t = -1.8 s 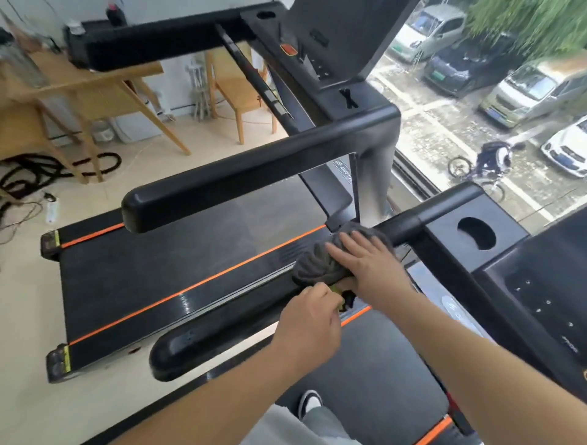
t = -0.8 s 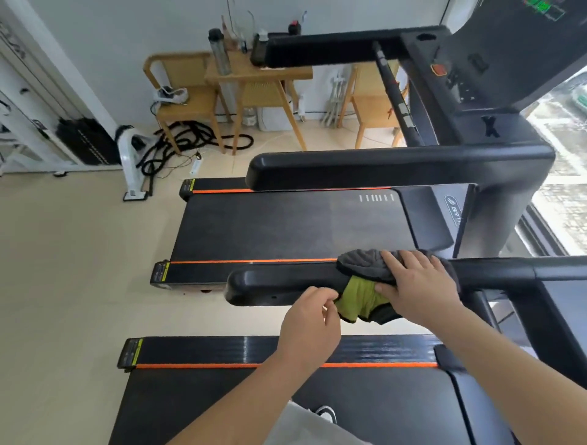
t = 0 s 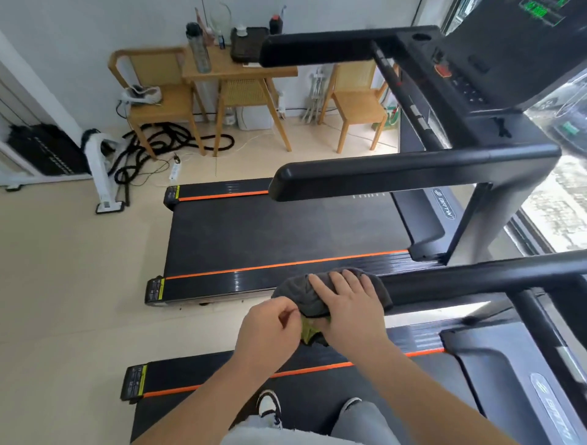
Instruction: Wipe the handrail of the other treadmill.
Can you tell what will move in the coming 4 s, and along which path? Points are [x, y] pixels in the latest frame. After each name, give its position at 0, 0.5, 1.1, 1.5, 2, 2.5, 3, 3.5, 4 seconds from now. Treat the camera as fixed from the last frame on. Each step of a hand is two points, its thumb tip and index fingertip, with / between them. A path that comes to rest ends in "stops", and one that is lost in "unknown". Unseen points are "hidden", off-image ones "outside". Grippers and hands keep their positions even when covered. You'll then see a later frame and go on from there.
grey and green cleaning cloth: [316, 298] [328, 300] [349, 294] [349, 299] [334, 302] [326, 302] [371, 297] [447, 280] [449, 289]
left hand: [295, 311]/[299, 320] [280, 301]/[287, 309] [352, 309]/[332, 283] [366, 269]/[345, 282] [354, 265]/[343, 279] [338, 266]/[328, 282] [408, 269]/[372, 284] [474, 270]/[441, 268] [466, 252]/[445, 268]
right hand: [312, 324]/[315, 285] [330, 311]/[336, 283] [371, 314]/[371, 271] [406, 306]/[406, 267] [405, 308]/[406, 276] [405, 307]/[404, 271] [453, 297]/[446, 253] [480, 300]/[477, 270] [480, 298]/[478, 269]

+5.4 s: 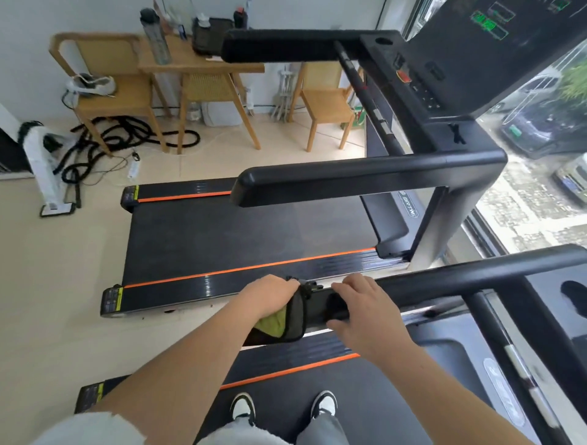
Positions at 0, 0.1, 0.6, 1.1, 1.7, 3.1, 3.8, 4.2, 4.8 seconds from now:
grey and green cleaning cloth: [283, 317] [289, 310] [295, 298] [345, 312] [336, 312] [430, 289] [466, 271] [474, 281] [461, 308]
left hand: [294, 279]/[286, 297] [288, 289]/[280, 303] [292, 293]/[285, 302] [311, 364]/[333, 342] [284, 303]/[305, 293] [377, 284]/[391, 265] [414, 285]/[428, 268] [428, 294]/[433, 263] [468, 307]/[469, 298]
right hand: [331, 330]/[336, 297] [329, 330]/[335, 298] [329, 319]/[323, 329] [352, 315]/[319, 319] [336, 285]/[331, 317] [408, 282]/[413, 272] [457, 262]/[458, 261] [432, 273]/[437, 275] [502, 296]/[468, 297]

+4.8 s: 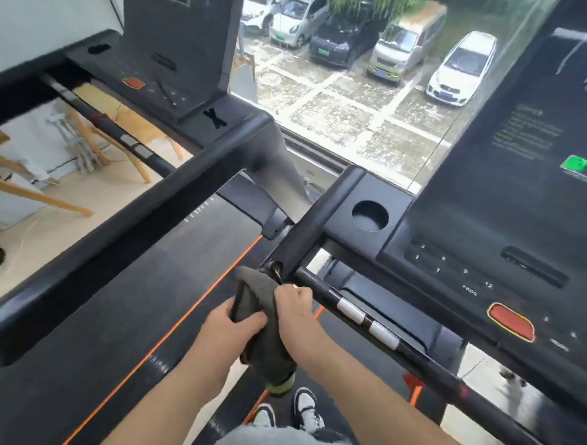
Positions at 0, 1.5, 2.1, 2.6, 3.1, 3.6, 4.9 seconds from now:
grey and green cleaning cloth: [264, 326] [330, 276] [352, 280] [391, 318] [402, 354] [405, 354] [350, 313]
left hand: [269, 319]/[269, 306] [324, 288]/[326, 266] [352, 300]/[346, 283] [388, 337]/[389, 314] [427, 349]/[421, 334] [430, 340]/[411, 336] [362, 347]/[352, 318]
right hand: [284, 292]/[273, 301] [389, 350]/[402, 346] [387, 347]/[398, 348] [405, 366]/[417, 354] [412, 366]/[423, 360] [416, 364]/[436, 356] [378, 343]/[394, 343]

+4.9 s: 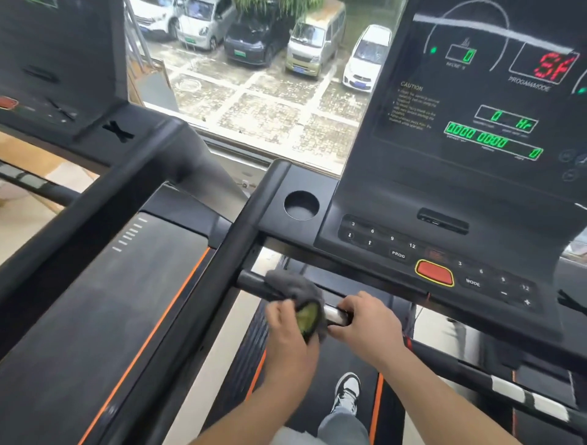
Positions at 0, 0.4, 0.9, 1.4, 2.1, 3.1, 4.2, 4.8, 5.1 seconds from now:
grey and green cleaning cloth: [298, 303] [273, 320] [267, 312] [331, 331] [408, 332] [365, 317] [448, 341] [465, 359] [501, 394]
left hand: [315, 332]/[300, 307] [283, 330]/[271, 325] [282, 312]/[263, 302] [342, 338]/[317, 317] [403, 361]/[403, 337] [362, 329]/[365, 312] [448, 353]/[443, 341] [457, 376]/[463, 350] [532, 420]/[545, 398]
right hand: [329, 323]/[343, 319] [327, 325]/[341, 318] [327, 326]/[344, 322] [393, 360]/[400, 321] [421, 367]/[427, 353] [453, 387]/[459, 366] [514, 406]/[518, 385] [514, 405]/[518, 382] [527, 409]/[542, 403]

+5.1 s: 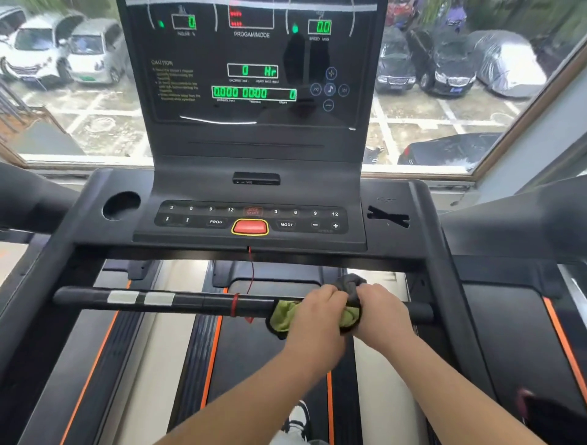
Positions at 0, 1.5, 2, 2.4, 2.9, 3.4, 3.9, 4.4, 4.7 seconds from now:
grey and green cleaning cloth: [312, 312] [267, 325] [349, 303] [320, 298] [331, 298] [373, 310] [396, 311] [408, 307] [396, 298]
left hand: [338, 324]/[346, 301] [262, 297]/[269, 296] [374, 331]/[375, 298] [347, 321]/[344, 295] [335, 323]/[350, 293] [346, 358]/[390, 315] [421, 286]/[402, 289] [424, 292]/[409, 287] [418, 311]/[411, 294]
right hand: [344, 317]/[354, 307] [364, 324]/[369, 303] [380, 319]/[387, 311] [369, 321]/[375, 300] [415, 325]/[467, 291] [439, 335]/[470, 319] [437, 331]/[470, 316] stops

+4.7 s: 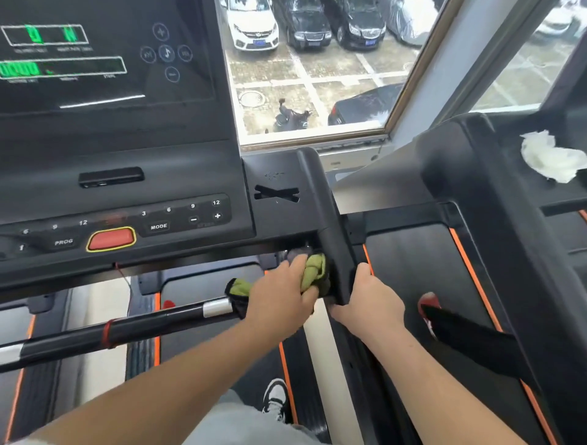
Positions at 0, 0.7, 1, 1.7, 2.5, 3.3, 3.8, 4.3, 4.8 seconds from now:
grey and green cleaning cloth: [289, 280] [232, 292] [203, 303] [217, 387] [189, 305] [252, 277] [251, 170] [281, 170] [288, 173]
left hand: [310, 288]/[305, 271] [237, 299]/[235, 284] [224, 314]/[217, 291] [205, 371]/[209, 365] [188, 280]/[189, 278] [258, 286]/[254, 278] [278, 178]/[267, 166] [291, 193]/[293, 178] [308, 191]/[301, 169]
right hand: [331, 301]/[360, 281] [306, 308]/[322, 263] [288, 303]/[296, 287] [285, 298]/[293, 290] [283, 295]/[293, 287] [317, 234]/[325, 213] [295, 217]/[321, 201] [313, 236]/[336, 184] [311, 235]/[330, 195]

